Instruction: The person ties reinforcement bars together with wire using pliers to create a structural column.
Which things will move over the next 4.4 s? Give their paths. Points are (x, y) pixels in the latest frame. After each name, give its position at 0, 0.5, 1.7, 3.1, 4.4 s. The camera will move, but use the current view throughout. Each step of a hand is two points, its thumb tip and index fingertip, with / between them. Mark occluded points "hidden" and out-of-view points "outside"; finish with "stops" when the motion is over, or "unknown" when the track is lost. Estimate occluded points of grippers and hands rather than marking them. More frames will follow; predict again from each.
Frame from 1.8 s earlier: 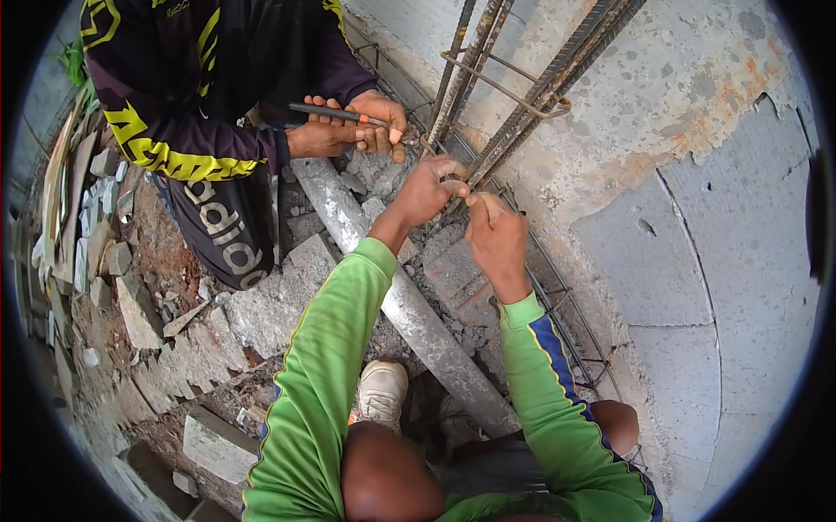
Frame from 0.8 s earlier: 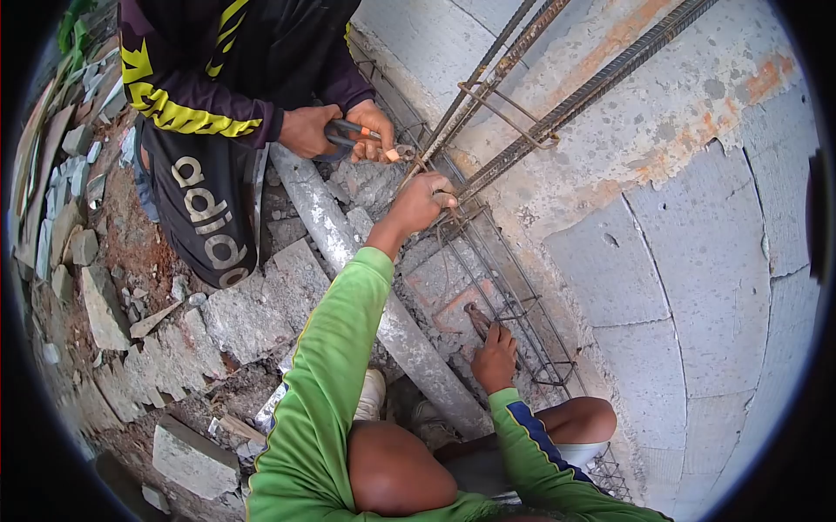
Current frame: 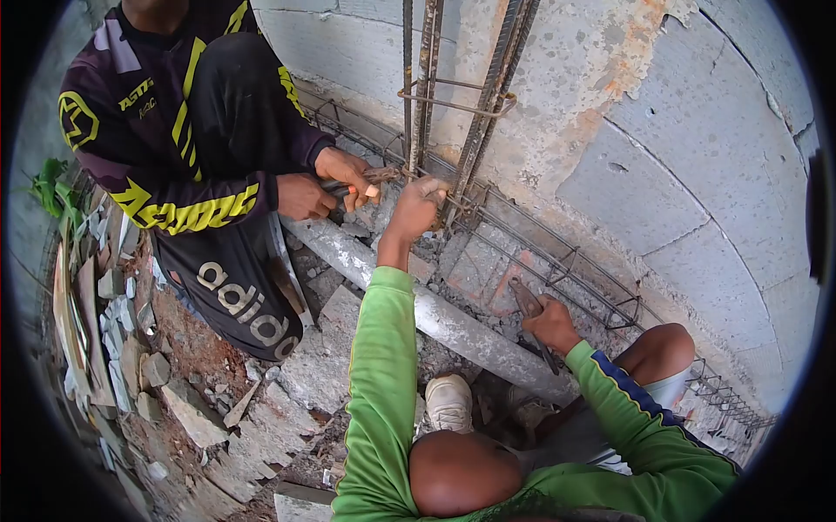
steel pliers with dark and orange handles: (533, 317) (510, 270) (485, 262) (498, 250) (507, 245)
left hand: (443, 192)/(448, 190) (441, 195)/(446, 191) (440, 196)/(447, 192) (436, 196)/(444, 192) (463, 220)/(444, 199)
right hand: (529, 319)/(533, 309) (509, 307)/(500, 289) (493, 282)/(475, 250) (500, 266)/(491, 273) (526, 266)/(522, 280)

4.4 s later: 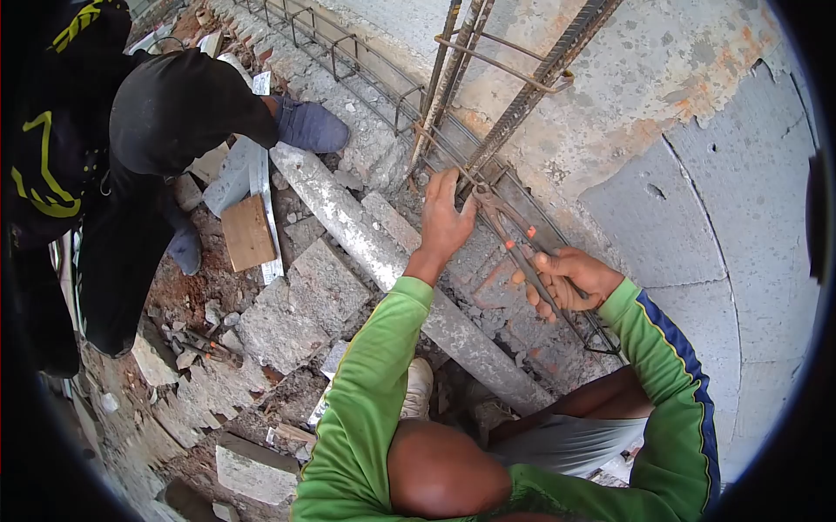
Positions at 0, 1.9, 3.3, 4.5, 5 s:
steel pliers with dark and orange handles: (517, 240) hidden (520, 233) (517, 233) (530, 219)
right hand: (533, 270)/(523, 283) (488, 291)/(487, 304) (545, 271)/(551, 233) (536, 278)/(543, 255) (555, 252)/(552, 220)

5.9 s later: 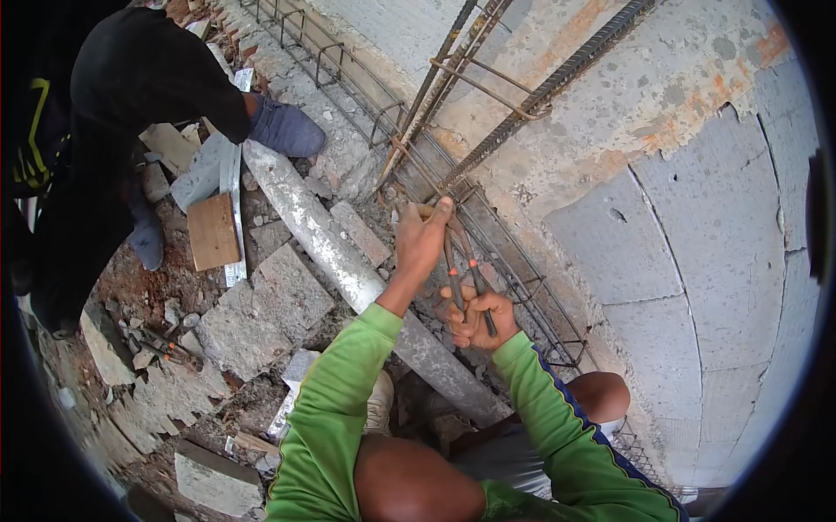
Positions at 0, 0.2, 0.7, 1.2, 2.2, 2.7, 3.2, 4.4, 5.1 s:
steel pliers with dark and orange handles: (461, 265) (464, 264) (502, 230) (504, 231) (472, 265) (468, 297) hidden (485, 326) (485, 326)
thin tie wire: (445, 201) (447, 201) (446, 200) (449, 202) (449, 207) (443, 256) (516, 298) (593, 240) hidden
left hand: (440, 196)/(432, 210) (480, 227)/(479, 239) (481, 202)/(491, 208) (488, 211)/(501, 222) (472, 218)/(473, 229) (447, 255)/(445, 271) (538, 262)/(519, 272) (560, 109)/(508, 90) (570, 115)/(502, 101)
right hand: (477, 303)/(447, 292) (482, 290)/(458, 293) (521, 273)/(533, 241) (528, 257)/(535, 223) (460, 304)/(473, 294) (471, 331)/(460, 328) (496, 334)/(485, 319) (580, 283)/(565, 280) unknown

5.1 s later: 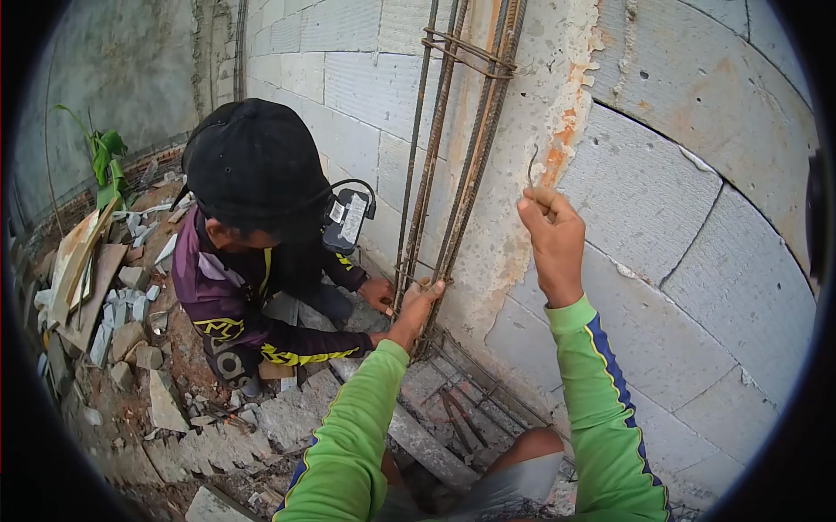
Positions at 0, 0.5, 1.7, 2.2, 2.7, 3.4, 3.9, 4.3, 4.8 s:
rectangular rebar stirrup: (468, 59) (462, 54) (468, 73) (457, 124) (444, 174) (443, 174) (443, 183) (444, 188) (439, 191)
thin tie wire: (532, 170) (462, 73) hidden hidden hidden hidden hidden hidden (465, 206)
left hand: (444, 282)/(429, 280) (441, 282)/(424, 281) (417, 47)/(442, 58) (408, 101)/(432, 109) (401, 148)/(425, 158) (403, 143)/(424, 156) (400, 151)/(424, 164) (396, 166)/(399, 170) (456, 193)/(463, 204)
right hand: (525, 202)/(527, 196) (471, 60)/(517, 73) (479, 69)/(509, 87) (472, 123)/(501, 143) (459, 182)/(490, 189) (455, 185)/(483, 192) (457, 204)/(482, 199) (459, 205)/(480, 195) (463, 208)/(479, 198)

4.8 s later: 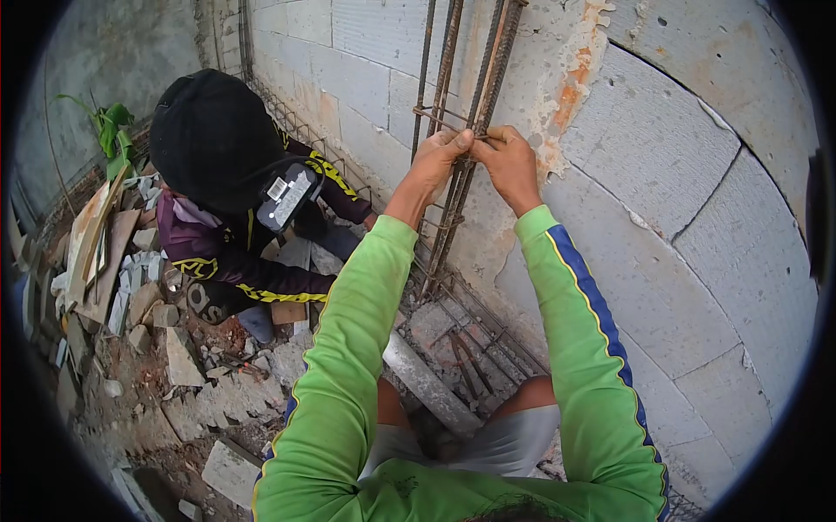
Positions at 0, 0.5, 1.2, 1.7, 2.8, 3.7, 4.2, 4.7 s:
thin tie wire: (475, 141) (481, 179) (489, 159) (479, 142) (473, 144) (462, 136) (480, 146) (471, 133)
right hand: (473, 142)/(490, 134) (495, 193)/(493, 203) (506, 181)/(503, 172) (484, 148)/(483, 142) (481, 139)/(488, 128) (470, 132)/(460, 127) (488, 157)/(485, 147) (478, 127)/(477, 128)

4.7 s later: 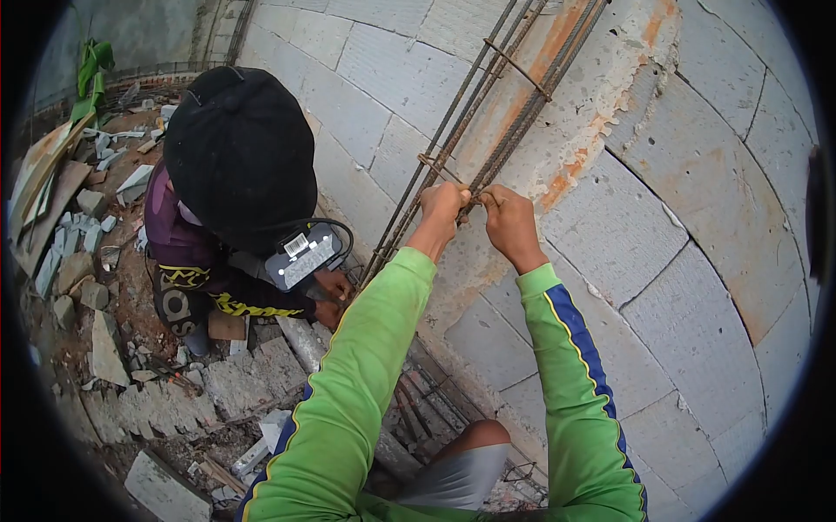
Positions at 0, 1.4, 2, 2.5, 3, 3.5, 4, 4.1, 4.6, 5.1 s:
steel pliers with dark and orange handles: (408, 414) (413, 398) (415, 418) (490, 277) (510, 253) (500, 243) (492, 243) (487, 248) (464, 257) (472, 259)
thin tie wire: (475, 198) (475, 227) (475, 227) (475, 227) (475, 227) (475, 227) (470, 233) (467, 236) (452, 233) (458, 234)
left hand: (463, 192)/(469, 189) (463, 193)/(467, 190) (458, 183)/(467, 196) (460, 177)/(471, 192) (457, 175)/(460, 183) (449, 172)/(462, 169) (446, 173)/(461, 186) stops
right hand: (488, 196)/(485, 196) (403, 415)/(418, 405) (407, 422)/(409, 419) (504, 308)/(508, 288) (525, 290)/(525, 268) (524, 269)/(516, 241) (520, 270)/(510, 242) (516, 274)/(509, 243) (477, 280)/(490, 254) (489, 282)/(495, 257)

